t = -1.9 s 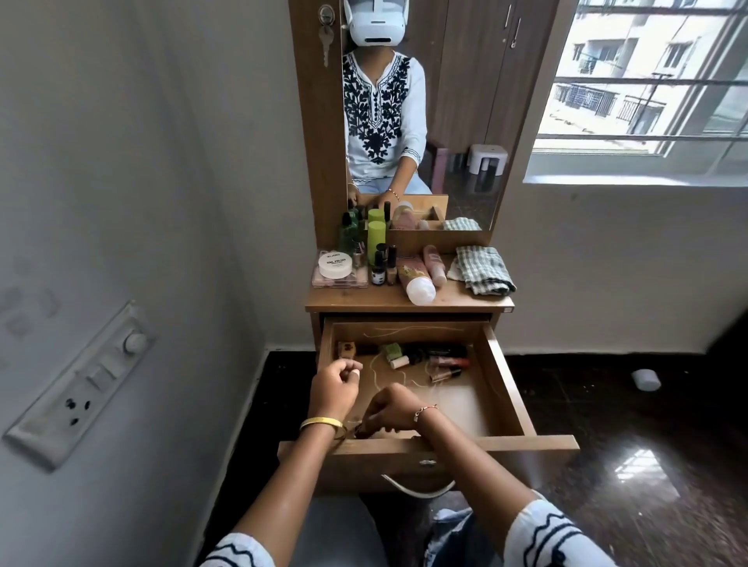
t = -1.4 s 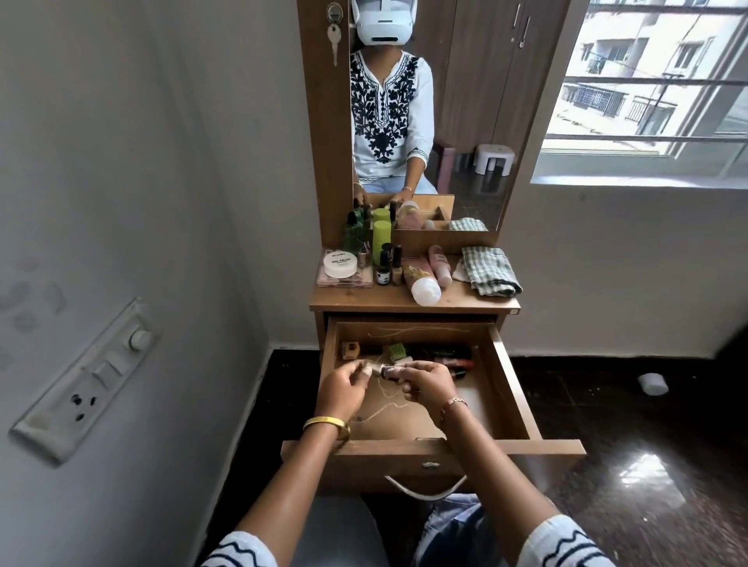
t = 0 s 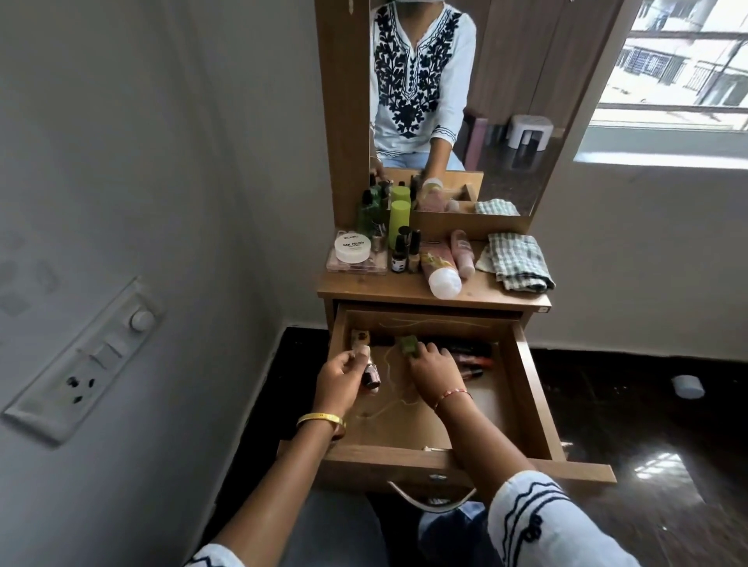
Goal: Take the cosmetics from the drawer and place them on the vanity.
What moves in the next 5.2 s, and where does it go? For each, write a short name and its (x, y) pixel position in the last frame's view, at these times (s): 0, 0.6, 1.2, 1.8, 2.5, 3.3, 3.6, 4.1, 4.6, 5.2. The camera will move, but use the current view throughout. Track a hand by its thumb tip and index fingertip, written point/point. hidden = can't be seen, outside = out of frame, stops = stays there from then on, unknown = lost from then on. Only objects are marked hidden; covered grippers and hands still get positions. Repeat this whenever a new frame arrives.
small glass bottle with silver cap: (369, 374) (374, 354) (416, 241) (447, 218) (453, 215) (485, 267) stops
dark nail polish with white cap: hidden (420, 358) (463, 234) (483, 220) (480, 225) (477, 231) stops
left hand: (367, 345)/(371, 359) (377, 365)/(374, 351) (422, 238)/(416, 216) (449, 211)/(457, 191) (457, 218)/(449, 193) (460, 234)/(466, 230) (456, 241)/(463, 239) (430, 325)/(442, 321) (426, 368)/(435, 368) (424, 372)/(431, 372)
right hand: (417, 360)/(408, 343) (427, 352)/(427, 348) (470, 219)/(474, 217) (489, 216)/(488, 211) (469, 227)/(466, 225) (481, 276)/(488, 269) (483, 278)/(493, 260) (475, 357)/(476, 354) (494, 363)/(489, 360) (466, 363)/(481, 372)

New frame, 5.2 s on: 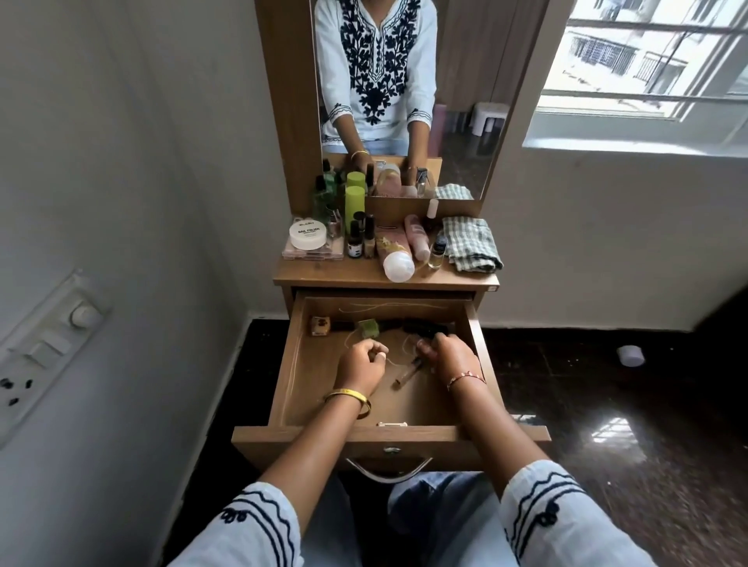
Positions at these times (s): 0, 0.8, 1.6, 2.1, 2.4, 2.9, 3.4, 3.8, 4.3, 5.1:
pink lip balm with orange cap: (425, 347) (392, 341) (375, 339) (340, 283) (318, 251) (322, 261) (322, 261) (318, 262) (309, 263) (309, 263)
small clear lip gloss tube: (408, 374) (408, 374) (394, 336) (384, 308) (355, 252) (351, 264) stops
black cosmetic tube: (435, 329) (404, 354) (400, 355) (374, 387) (374, 387) (374, 387) (374, 387) (374, 387) (382, 423) (349, 378)
left hand: (381, 354)/(388, 353) (388, 352)/(385, 335) (379, 347)/(374, 344) (347, 293)/(341, 291) (323, 261)/(319, 259) (317, 265)/(324, 253) (318, 269)/(313, 248) (314, 273)/(306, 252) (356, 346)/(355, 334) (352, 348)/(354, 345)
right hand: (421, 343)/(437, 351) (414, 332)/(407, 333) (404, 374)/(406, 356) (379, 308)/(382, 307) (353, 246)/(350, 247) (359, 246)/(353, 249) (362, 246)/(354, 248) (359, 260)/(353, 257) (400, 412)/(404, 413) (377, 364)/(383, 359)

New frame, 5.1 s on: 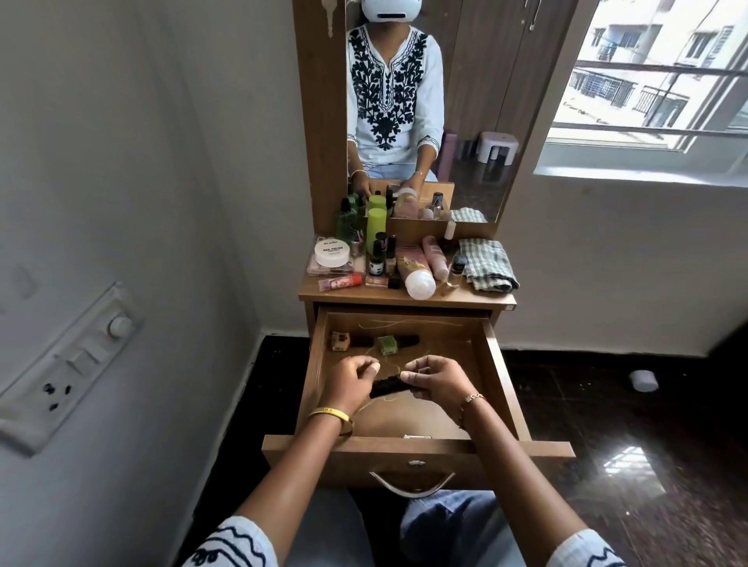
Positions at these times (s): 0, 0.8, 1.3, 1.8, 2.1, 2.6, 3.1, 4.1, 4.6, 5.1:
black cosmetic tube: (389, 386) (356, 339) (357, 343) (372, 311) (383, 272) (393, 270) stops
green nail polish with black cap: (388, 344) (388, 344) (391, 345) (427, 311) (447, 281) (450, 274) (444, 278) stops
left hand: (375, 362)/(375, 360) (348, 341)/(350, 349) (350, 344)/(348, 347) (370, 307)/(361, 296) (387, 271)/(378, 252) (399, 271)/(396, 250) (406, 265)/(400, 240) (326, 336)/(328, 328) (334, 335)/(337, 326) (332, 338)/(335, 329)
right hand: (400, 379)/(405, 373) (395, 352)/(397, 340) (395, 352)/(402, 345) (433, 296)/(442, 293) (452, 254)/(457, 255) (452, 238)/(456, 246) (448, 245)/(448, 249) (377, 343)/(375, 345) (367, 353)/(360, 344) (363, 347)/(364, 348)

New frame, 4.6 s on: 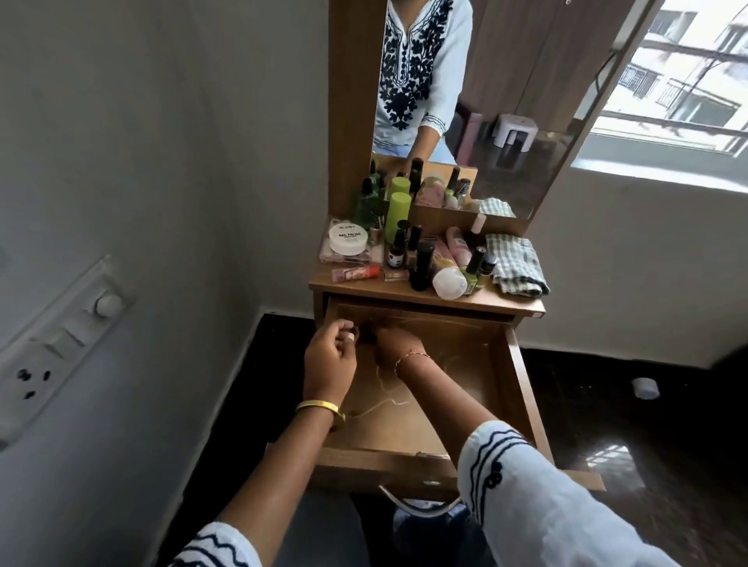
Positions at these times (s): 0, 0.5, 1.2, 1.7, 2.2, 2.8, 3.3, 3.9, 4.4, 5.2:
pink lip balm with orange cap: (355, 272) (355, 272) (355, 272) (355, 272) (355, 272) (355, 272) (355, 272) (366, 284) (363, 280) (363, 259)
orange nail polish with black cap: (358, 333) (358, 337) (382, 337) (367, 296) (333, 249) (332, 258) stops
left hand: (347, 332)/(350, 322) (345, 335)/(348, 325) (387, 341)/(379, 322) (373, 317)/(356, 286) (361, 299)/(353, 271) (360, 304)/(354, 271) (361, 306)/(354, 278) (379, 309)/(370, 272) (353, 310)/(371, 266) (329, 274)/(330, 251)
right hand: (379, 351)/(371, 340) (375, 345)/(376, 345) (396, 308)/(401, 309) (389, 266)/(386, 260) (349, 225)/(332, 222) (339, 235)/(326, 224) (361, 232)/(354, 220) (427, 260)/(421, 253) (381, 289)/(373, 281) (359, 263)/(362, 268)

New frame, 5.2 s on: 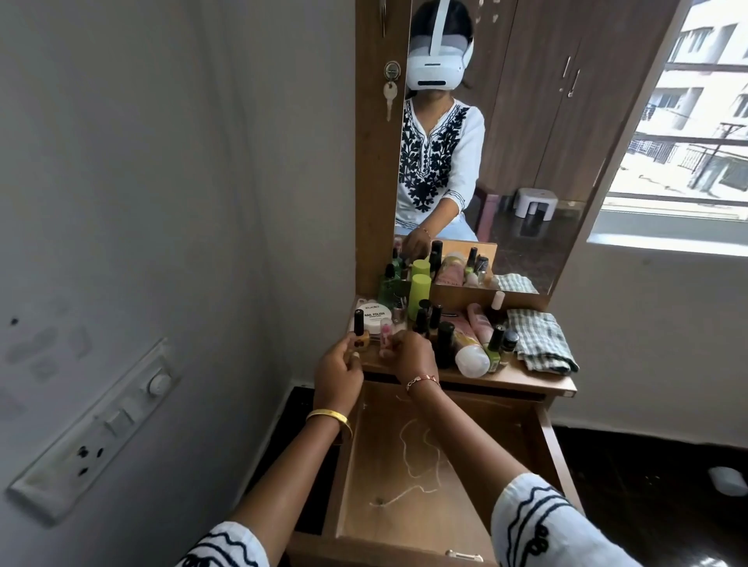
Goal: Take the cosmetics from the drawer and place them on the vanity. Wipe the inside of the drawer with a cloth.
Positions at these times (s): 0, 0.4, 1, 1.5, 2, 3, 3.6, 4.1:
green and white checked cloth: (541, 340) (541, 340) (541, 340) (538, 338) (562, 336) (504, 471) (515, 450) (499, 494)
left hand: (355, 354)/(356, 332) (354, 357)/(355, 335) (447, 337)/(453, 321) (531, 358)/(538, 349) (523, 372)/(534, 366) (496, 425)/(490, 446) (376, 416)/(389, 421) (355, 418)/(355, 402)
right hand: (383, 342)/(386, 347) (383, 350)/(384, 349) (479, 309)/(477, 307) (551, 343)/(569, 358) (574, 342)/(585, 344) (512, 460)/(508, 459) (524, 463)/(529, 453) (486, 451)/(510, 443)

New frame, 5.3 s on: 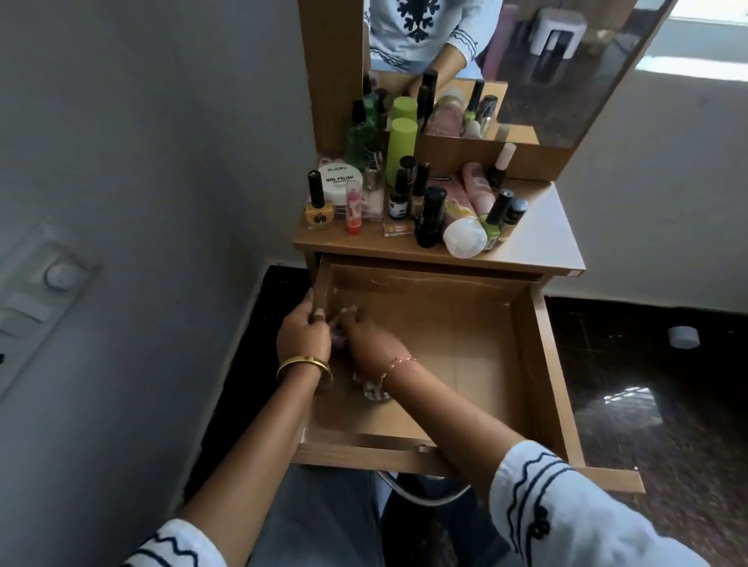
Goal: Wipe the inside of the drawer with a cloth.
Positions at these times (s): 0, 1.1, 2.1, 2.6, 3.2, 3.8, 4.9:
green and white checked cloth: (360, 362) (352, 396) (338, 309) (356, 416) (344, 372) (470, 419) (363, 420)
right hand: (343, 346)/(341, 317) (328, 362)/(336, 367) (347, 300)/(343, 283) (339, 407)/(335, 405) (335, 365)/(334, 358) (468, 416)/(475, 414) (348, 404)/(331, 410)

